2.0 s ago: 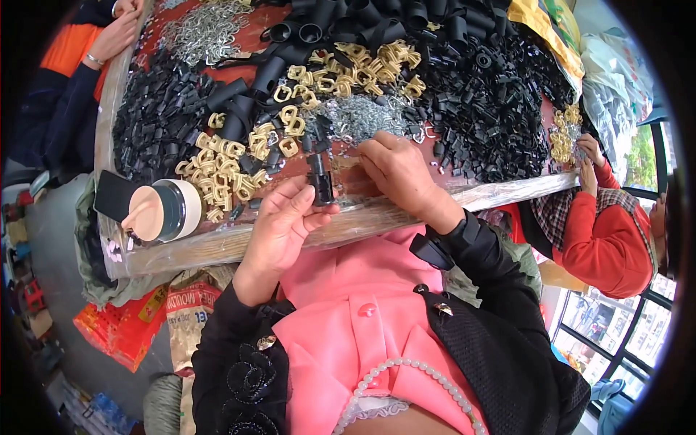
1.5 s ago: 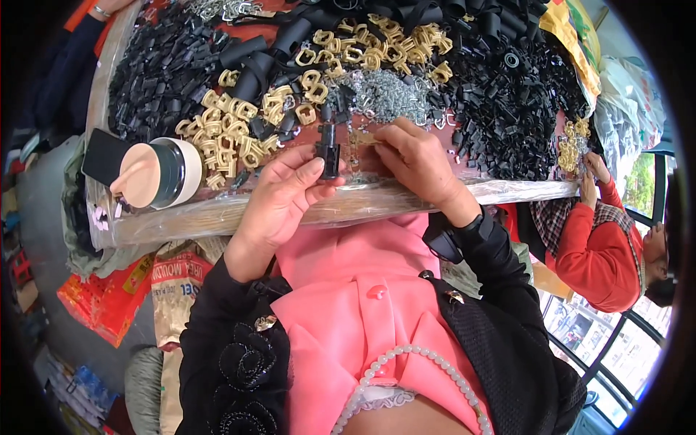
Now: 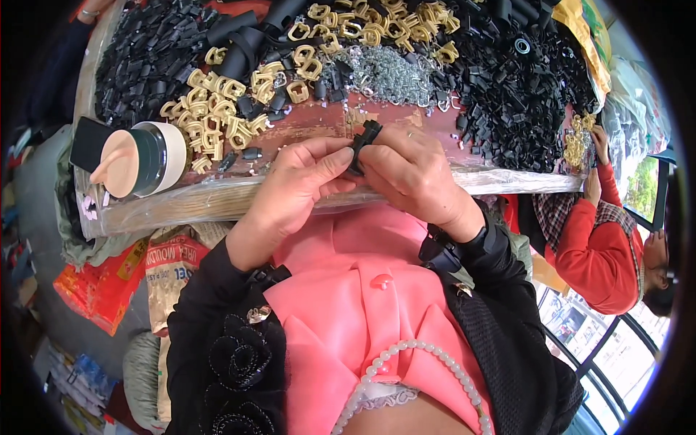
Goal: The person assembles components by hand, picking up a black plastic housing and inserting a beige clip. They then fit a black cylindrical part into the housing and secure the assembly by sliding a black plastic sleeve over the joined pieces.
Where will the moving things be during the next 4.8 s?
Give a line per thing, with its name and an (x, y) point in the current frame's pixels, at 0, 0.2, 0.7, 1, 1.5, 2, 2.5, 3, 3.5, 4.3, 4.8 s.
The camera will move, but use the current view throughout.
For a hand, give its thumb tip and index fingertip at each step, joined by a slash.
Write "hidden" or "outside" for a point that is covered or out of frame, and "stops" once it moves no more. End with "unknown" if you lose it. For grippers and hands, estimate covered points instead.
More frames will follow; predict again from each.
black plastic housing with stem: (363, 146) (362, 152) (361, 140) (358, 133) (363, 137) (369, 143) (370, 140) (371, 142) (367, 142) (370, 129) (377, 133)
small silver metal hook: hidden hidden hidden hidden hidden hidden hidden hidden (425, 111) (386, 147) (393, 152)
left hand: (341, 150)/(354, 139) (350, 160)/(362, 150) (346, 155)/(358, 148) (338, 140)/(355, 133) (345, 146)/(359, 134) (351, 154)/(360, 138) (351, 150)/(363, 136) (350, 150)/(366, 142) (350, 143)/(366, 141) (355, 135)/(375, 131) (361, 141)/(377, 131)
right hand: (371, 165)/(372, 155) (375, 174)/(372, 164) (367, 163)/(367, 154) (444, 115)/(446, 107) (436, 136)/(432, 120) (373, 186)/(370, 156) (380, 182)/(378, 152) (387, 181)/(380, 149) (437, 111)/(439, 106) (398, 149)/(396, 149) (405, 152)/(401, 151)

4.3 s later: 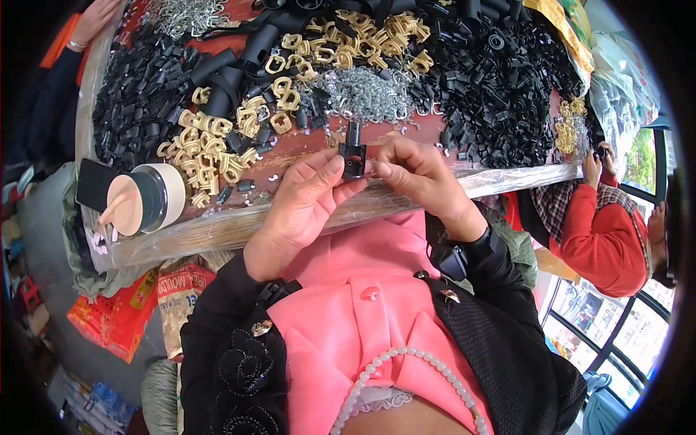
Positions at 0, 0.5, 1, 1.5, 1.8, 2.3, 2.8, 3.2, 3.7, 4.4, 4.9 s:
black plastic housing with stem: (351, 151) (358, 155) (369, 165) (372, 174) (367, 179) (355, 164) (351, 156) (352, 157) (357, 161) (373, 168) (369, 162)
beige plastic clip: (420, 63) (420, 63) (420, 63) (420, 63) (420, 63) (430, 93) (379, 155) (376, 167) (372, 173) (375, 182) (370, 168)
left hand: (336, 159)/(356, 152) (342, 164)/(359, 152) (353, 174)/(367, 160) (356, 186)/(367, 170) (352, 188)/(364, 174) (343, 177)/(355, 164) (339, 169)/(353, 155) (339, 172)/(355, 159) (341, 174)/(357, 160) (356, 181)/(367, 166) (352, 173)/(365, 165)
right hand: (381, 166)/(381, 166) (387, 169)/(385, 168) (395, 171)/(397, 171) (385, 192)/(391, 185) (393, 171)/(401, 167) (433, 93)/(430, 93) (384, 166)/(373, 164) (384, 167)/(378, 164) (382, 181)/(382, 166) (383, 177)/(390, 173) (376, 164)/(386, 162)

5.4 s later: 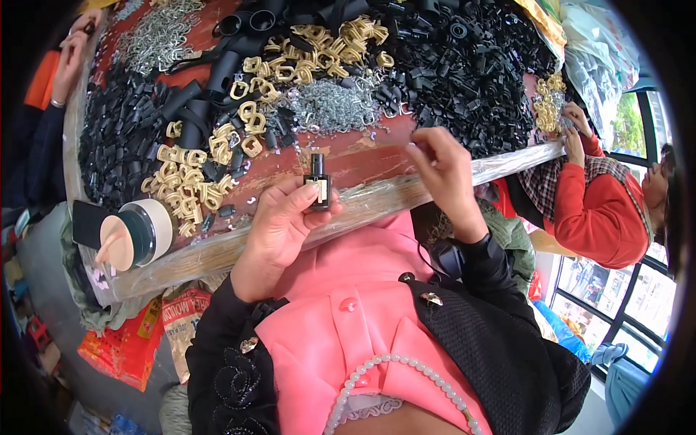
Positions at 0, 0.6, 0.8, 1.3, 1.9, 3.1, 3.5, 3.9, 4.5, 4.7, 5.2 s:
black plastic housing with stem: (318, 183) (277, 182) (265, 182) (251, 192) (247, 188) (299, 101) (301, 123) (299, 145) (266, 157) (274, 155) (268, 149)
beige plastic clip: (322, 190) (281, 193) (270, 194) (256, 204) (256, 201) (302, 111) (301, 134) (300, 159) (280, 169) (282, 163) (275, 154)
black cylindrical sleeve with strap: (345, 7) (345, 7) (345, 7) (345, 7) (309, 9) (336, 162) (308, 180) (321, 204) (323, 210) (312, 217) (300, 213)
small black plastic button: hidden (414, 130) (391, 106) hidden hidden hidden hidden hidden hidden hidden hidden
left hand: (312, 188)/(327, 184) (273, 195)/(286, 183) (260, 194)/(274, 178) (244, 206)/(258, 190) (246, 204)/(258, 189) (277, 110)/(311, 93) (290, 131)/(312, 118) (301, 151)/(311, 133) (268, 165)/(281, 142) (273, 160)/(288, 148) (264, 151)/(287, 145)
right hand: (407, 152)/(413, 144) (419, 134)/(421, 132) (400, 113)/(396, 109) (360, 28)/(365, 26) (343, 41)/(336, 35) (305, 217)/(306, 205) (302, 246)/(298, 236) (301, 248)/(299, 240) (318, 203)/(320, 193) (317, 187)/(320, 180) (323, 185)/(320, 182)

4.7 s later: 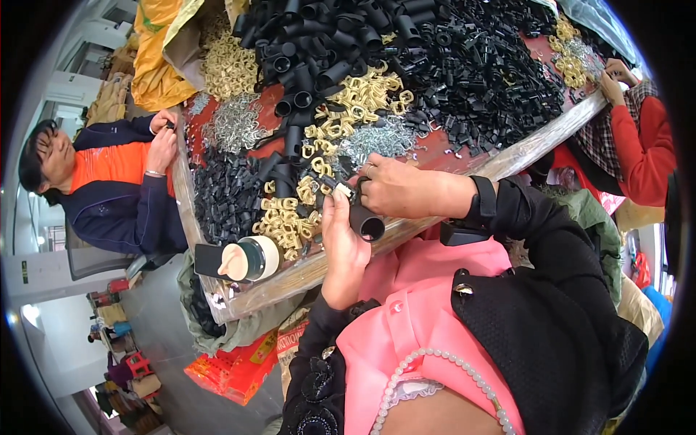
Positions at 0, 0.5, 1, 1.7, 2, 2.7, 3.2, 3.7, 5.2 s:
black plastic housing with stem: (337, 187) (338, 186) (334, 184) (339, 178) (342, 175) (344, 176) (345, 177) (346, 177) (340, 168)
beige plastic clip: (344, 191) (344, 189) (336, 185) (340, 178) (342, 175) (349, 175) (351, 175) (350, 174) (347, 170)
black cylindrical sleeve with strap: (367, 222) (363, 223) (352, 211) (353, 197) (361, 196) (354, 196) (356, 197) (354, 198) (349, 185)
small black plastic button: hidden hidden (379, 178) (387, 175) (386, 191) hidden hidden (390, 185) hidden
left hand: (336, 190)/(347, 181) (334, 188)/(352, 180) (327, 183)/(353, 175) (334, 176)/(353, 173) (337, 174)/(354, 172) (341, 174)/(357, 171) (340, 175)/(357, 171) (341, 175)/(357, 171) (337, 170)/(353, 168)
right hand: (380, 205)/(381, 200) (382, 202)/(379, 200) (385, 176)/(381, 179) (390, 174)/(389, 173) (391, 196)/(390, 185) (401, 212)/(384, 206) (398, 214)/(387, 208) (389, 218)/(381, 205) (379, 196)/(377, 184)

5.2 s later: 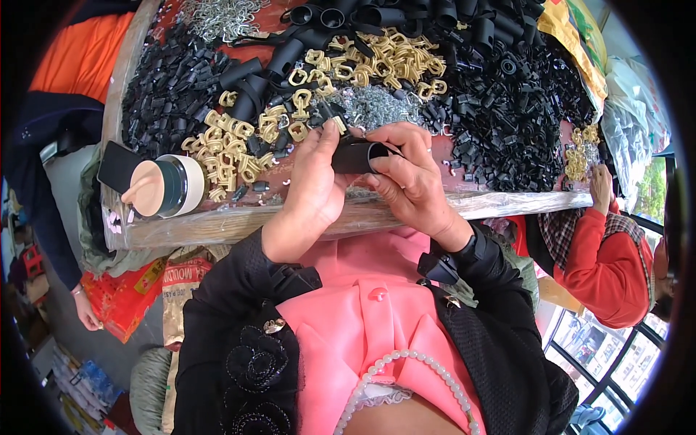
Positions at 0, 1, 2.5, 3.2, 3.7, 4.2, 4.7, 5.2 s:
black plastic housing with stem: (332, 120) (334, 113) (376, 101) (346, 93) (325, 82) (323, 92) (327, 96) (336, 100)
beige plastic clip: (338, 125) (338, 120) (377, 114) (350, 105) (331, 92) (328, 100) (333, 105) (342, 109)
black cylindrical sleeve with strap: (359, 158) (360, 156) (391, 140) (371, 141) (353, 136) (351, 143) (354, 142) (366, 150)
left hand: (327, 120)/(345, 127) (335, 116)/(340, 117) (389, 124)/(375, 81) (359, 111)/(340, 75) (329, 91)/(331, 82) (321, 100)/(331, 97) (324, 103)/(332, 101) (335, 109)/(343, 106)
right hand: (370, 179)/(376, 166) (370, 180)/(371, 170) (407, 146)/(376, 143) (398, 161)/(378, 152) (408, 158)/(396, 148) (414, 159)/(402, 148) (408, 160)/(399, 146) (395, 173)/(391, 154)

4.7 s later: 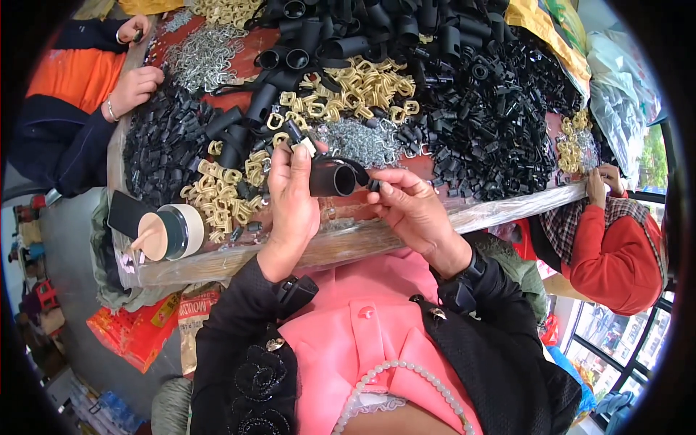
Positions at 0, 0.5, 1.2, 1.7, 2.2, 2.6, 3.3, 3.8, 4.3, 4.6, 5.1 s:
black plastic housing with stem: (300, 139) (308, 143) (308, 128) (305, 126) (305, 129) (302, 131) (301, 136) (314, 137) (330, 133) (332, 148) (332, 137)
beige plastic clip: (307, 147) (314, 150) (314, 129) (310, 127) (312, 131) (307, 132) (305, 143) (320, 149) (344, 139) hidden hidden
black cylindrical sleeve with strap: (331, 179) (339, 187) (337, 184) (337, 183) (338, 187) (333, 187) (324, 212) (332, 223) (331, 207) stops
small black plastic button: (374, 186) (353, 192) hidden hidden hidden hidden hidden hidden hidden hidden hidden
left hand: (297, 147)/(306, 143) (307, 152)/(316, 146) (303, 130)/(330, 134) (299, 125)/(331, 132) (299, 130)/(327, 134) (299, 133)/(320, 135) (292, 142)/(316, 134) (314, 150)/(337, 141) (314, 144)/(330, 144) (324, 144)/(342, 151) (313, 139)/(331, 143)
right hand: (384, 188)/(375, 176) (369, 204)/(359, 190) (362, 218)/(337, 201) (377, 224)/(360, 221) (361, 227)/(350, 209) (355, 226)/(350, 211) (347, 145)/(344, 134) (335, 135)/(328, 150) (336, 151)/(338, 146) (330, 167)/(345, 147) (343, 148)/(340, 160)

